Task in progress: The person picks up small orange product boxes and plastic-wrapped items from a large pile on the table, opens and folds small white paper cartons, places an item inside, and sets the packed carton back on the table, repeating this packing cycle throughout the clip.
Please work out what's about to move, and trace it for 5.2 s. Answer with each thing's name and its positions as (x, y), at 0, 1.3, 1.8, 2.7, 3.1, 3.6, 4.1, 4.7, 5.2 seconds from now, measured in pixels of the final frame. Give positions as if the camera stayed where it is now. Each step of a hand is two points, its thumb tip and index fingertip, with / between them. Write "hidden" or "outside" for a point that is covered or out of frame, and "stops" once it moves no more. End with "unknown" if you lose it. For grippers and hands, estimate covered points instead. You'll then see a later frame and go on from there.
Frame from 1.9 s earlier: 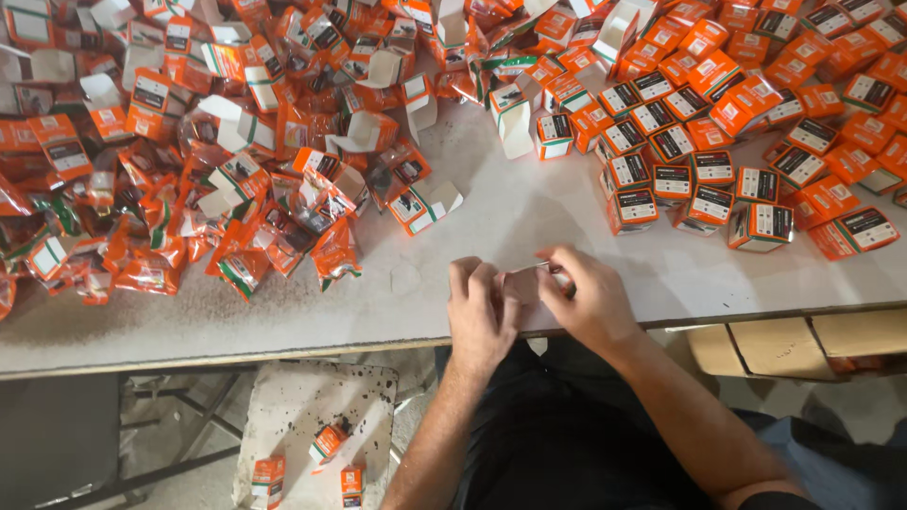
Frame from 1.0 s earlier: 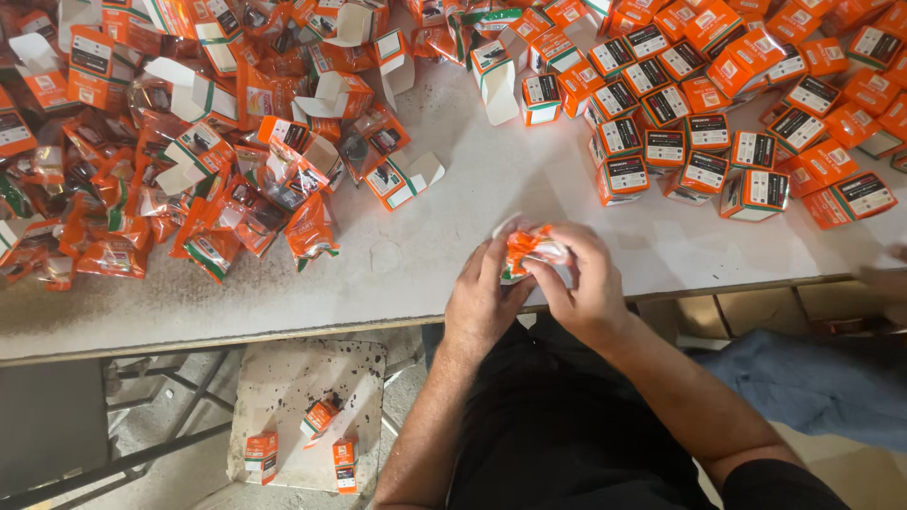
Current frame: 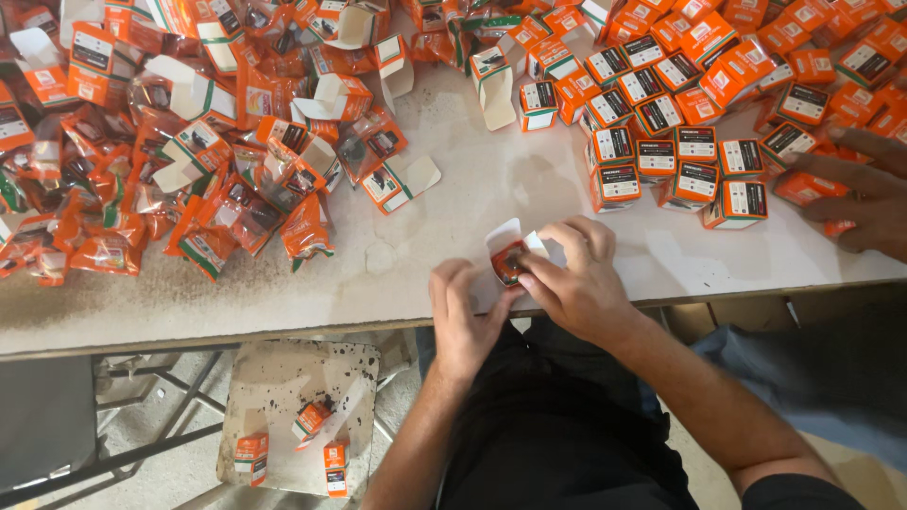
small orange carton: (513, 259) (512, 271) (518, 268) (565, 195) stops
small orange carton: (390, 187) (390, 187) (390, 187) (450, 221) (367, 262) (465, 270) (518, 283) (507, 264) (512, 260)
orange plastic-wrapped item: (370, 143) (370, 143) (370, 143) (370, 143) (354, 152) (562, 263) (564, 270) (535, 257) (516, 265)
left hand: (518, 290)/(496, 265) (512, 308)/(506, 281) (521, 292)/(509, 272) (447, 235)/(432, 178) (400, 264)/(332, 246) (501, 288)/(448, 255) (493, 306)/(499, 281) (520, 288)/(503, 236) (522, 302)/(508, 258)
right hand: (525, 280)/(520, 258) (535, 295)/(519, 265) (530, 287)/(514, 269) (522, 267)/(519, 247) (342, 179)/(334, 142) (557, 260)/(539, 242) (546, 262)/(546, 251) (536, 280)/(546, 234) (522, 292)/(516, 263)

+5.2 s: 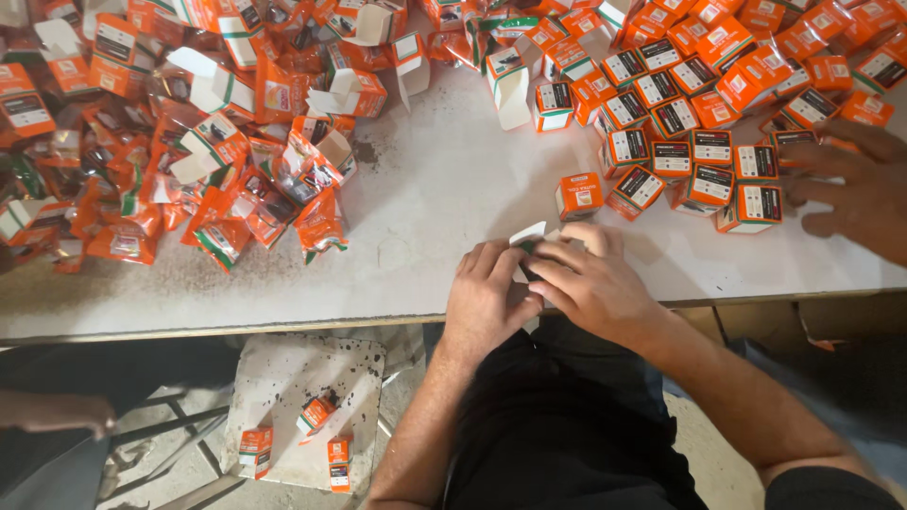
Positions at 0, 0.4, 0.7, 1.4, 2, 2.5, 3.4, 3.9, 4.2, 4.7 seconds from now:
small orange carton: (526, 258) (537, 251) (543, 253) (541, 274) (542, 270) (595, 264) (625, 219) stops
small orange carton: (322, 139) (322, 139) (322, 139) (322, 139) (322, 139) (322, 139) (322, 139) (322, 139) (320, 142) (469, 230)
orange plastic-wrapped item: hidden hidden hidden hidden hidden hidden outside (525, 271) (522, 294) (535, 290)
left hand: (534, 301)/(522, 257) (533, 287)/(514, 260) (532, 290)/(534, 261) (534, 291)/(518, 265) (538, 299)/(530, 272) (479, 252)/(492, 227) outside (399, 229)/(387, 219) (347, 184)/(328, 164) (475, 264)/(484, 231)
right hand: (534, 291)/(529, 261) (537, 283)/(528, 254) (551, 282)/(561, 238) (552, 282)/(543, 256) (543, 289)/(538, 271) (599, 281)/(587, 260) (549, 277)/(547, 253) (528, 256)/(518, 231) (506, 288)/(524, 269) (530, 293)/(521, 265)

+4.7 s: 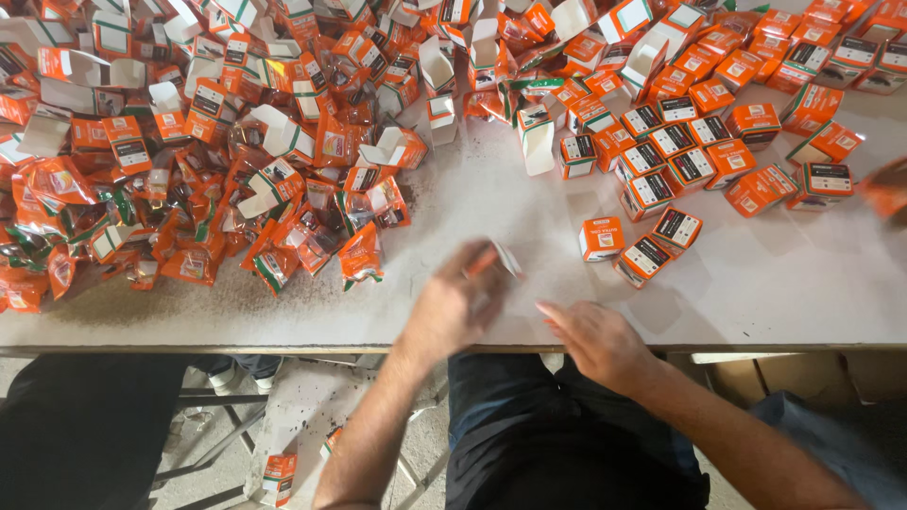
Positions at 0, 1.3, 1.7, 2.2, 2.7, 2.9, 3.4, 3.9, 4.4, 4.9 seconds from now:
small orange carton: (493, 264) (550, 291) (552, 303) (553, 289) (557, 293) (558, 297) (563, 310) (596, 276) hidden hidden
orange plastic-wrapped item: (557, 326) (560, 286) (555, 308) (556, 295) hidden hidden hidden hidden hidden hidden
small orange carton: (536, 135) (536, 135) (536, 135) (536, 135) (536, 135) (536, 135) (536, 135) (536, 135) (543, 121) (481, 242)
left hand: (499, 297)/(508, 266) (552, 335)/(546, 288) (563, 328)/(542, 287) (555, 328)/(546, 300) (556, 325)/(548, 303) (561, 331)/(548, 309) (565, 334)/(542, 306) (582, 295)/(590, 230) (537, 161)/(558, 133) (474, 242)/(464, 238)
right hand: (553, 328)/(543, 300) (558, 332)/(555, 302) (575, 307)/(558, 286) (560, 313)/(554, 283) (576, 316)/(567, 287) (566, 306)/(564, 288) (565, 325)/(557, 302) (585, 292)/(598, 263) (575, 150)/(579, 132) (498, 106)/(504, 102)

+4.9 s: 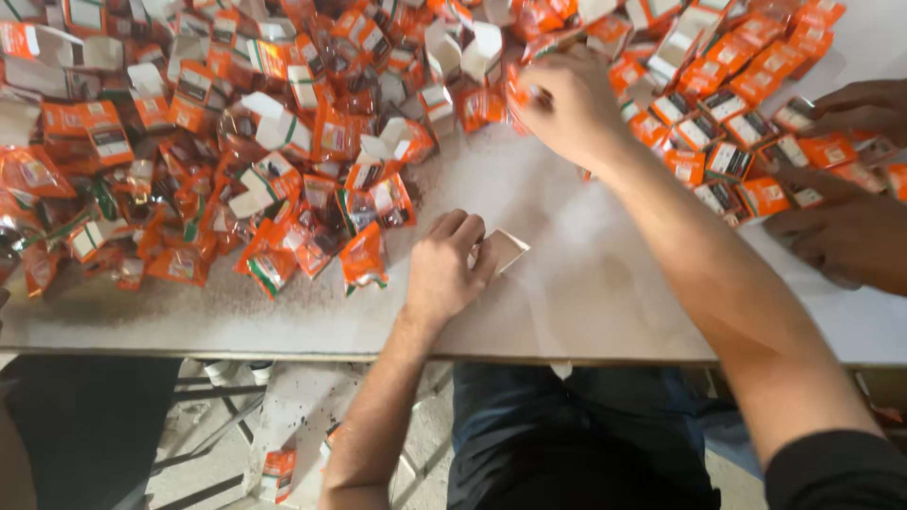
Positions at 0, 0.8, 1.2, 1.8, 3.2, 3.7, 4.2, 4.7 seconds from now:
small orange carton: (496, 252) (561, 319) (592, 328) (588, 317) (591, 310) (588, 303) (592, 333) (600, 330)
orange plastic-wrapped item: (522, 91) (629, 301) (623, 306) (645, 283) (589, 314) hidden hidden hidden
left hand: (485, 248)/(475, 244) (540, 310)/(535, 306) (568, 322)/(559, 320) (589, 338)/(568, 304) (585, 336)/(563, 305) (583, 334)/(584, 315) (572, 342)/(559, 327) (581, 357)/(583, 344)
right hand: (515, 98)/(521, 94) (623, 313)/(632, 283) (601, 303)/(610, 292) (625, 302)/(650, 260) (595, 314)/(597, 303) (600, 328)/(595, 301) (592, 357)/(590, 320) (597, 358)/(597, 336)

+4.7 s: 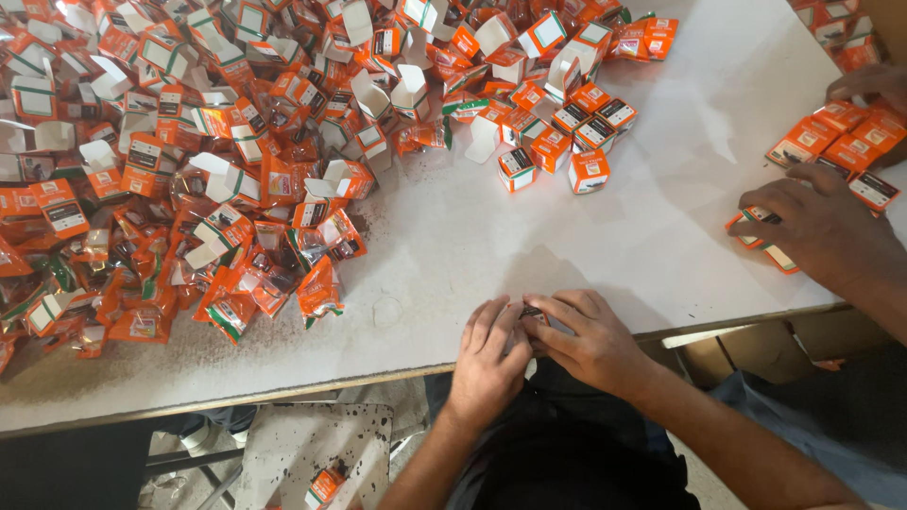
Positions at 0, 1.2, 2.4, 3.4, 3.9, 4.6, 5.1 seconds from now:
small orange carton: (531, 317) (635, 183) stops
small orange carton: (490, 129) (489, 115) (524, 298) (515, 288) (518, 281) (524, 288) (519, 292)
orange plastic-wrapped item: (421, 136) (460, 126) (584, 290) (514, 292) (518, 290) (524, 289) hidden
left hand: (525, 347)/(522, 334) (493, 115)/(486, 106) (531, 325)/(507, 286) (525, 318)/(509, 288) (520, 325)/(515, 305) (520, 320)/(515, 297) (521, 325)/(516, 295)
right hand: (538, 346)/(533, 325) (528, 327)/(510, 321) (585, 286)/(595, 266) (534, 305)/(528, 288) (516, 307)/(512, 274) (543, 305)/(542, 265) (529, 302)/(517, 287)

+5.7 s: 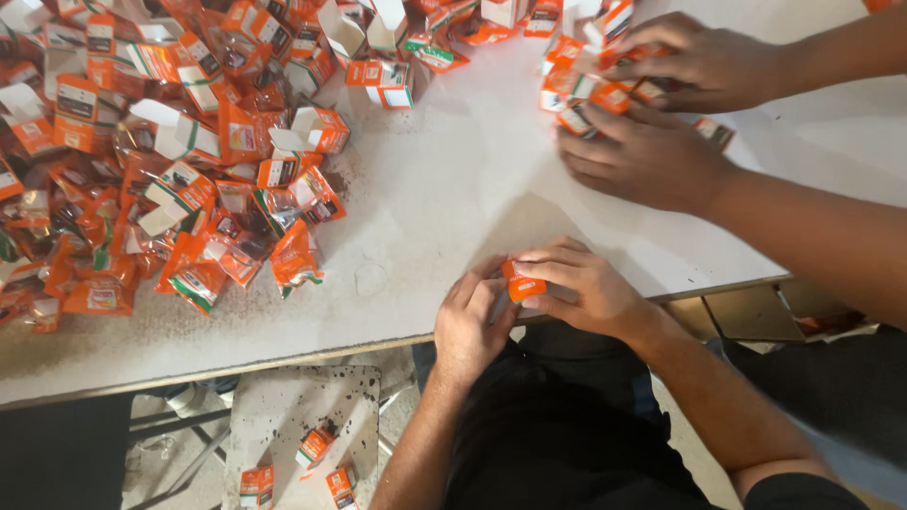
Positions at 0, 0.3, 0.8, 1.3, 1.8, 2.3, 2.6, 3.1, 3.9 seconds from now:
small orange carton: (524, 282) (523, 280) (535, 259) (626, 145) hidden hidden hidden hidden hidden
small orange carton: hidden hidden (551, 86) (551, 86) (551, 86) (519, 119) (512, 205) (573, 281) (410, 26)
orange plastic-wrapped item: hidden hidden hidden (418, 46) (548, 211) (557, 270) (586, 187) (580, 280) (657, 309)
small orange carton: hidden hidden hidden hidden hidden (697, 291) hidden hidden (605, 322)
left hand: (516, 303)/(503, 281) (524, 303)/(503, 268) (517, 297)/(515, 279) (428, 48)/(431, 34) (538, 237)/(540, 237) (508, 164)/(511, 159) (483, 203)/(478, 193) (533, 288)/(528, 286) (442, 97)/(405, 40)
right hand: (529, 303)/(521, 271) (529, 292)/(519, 273) (552, 283)/(536, 256) (542, 270)/(537, 249) (538, 243)/(556, 180) (553, 258)/(550, 261) (559, 207)/(586, 203) (551, 290)/(558, 247) (633, 307)/(630, 289)

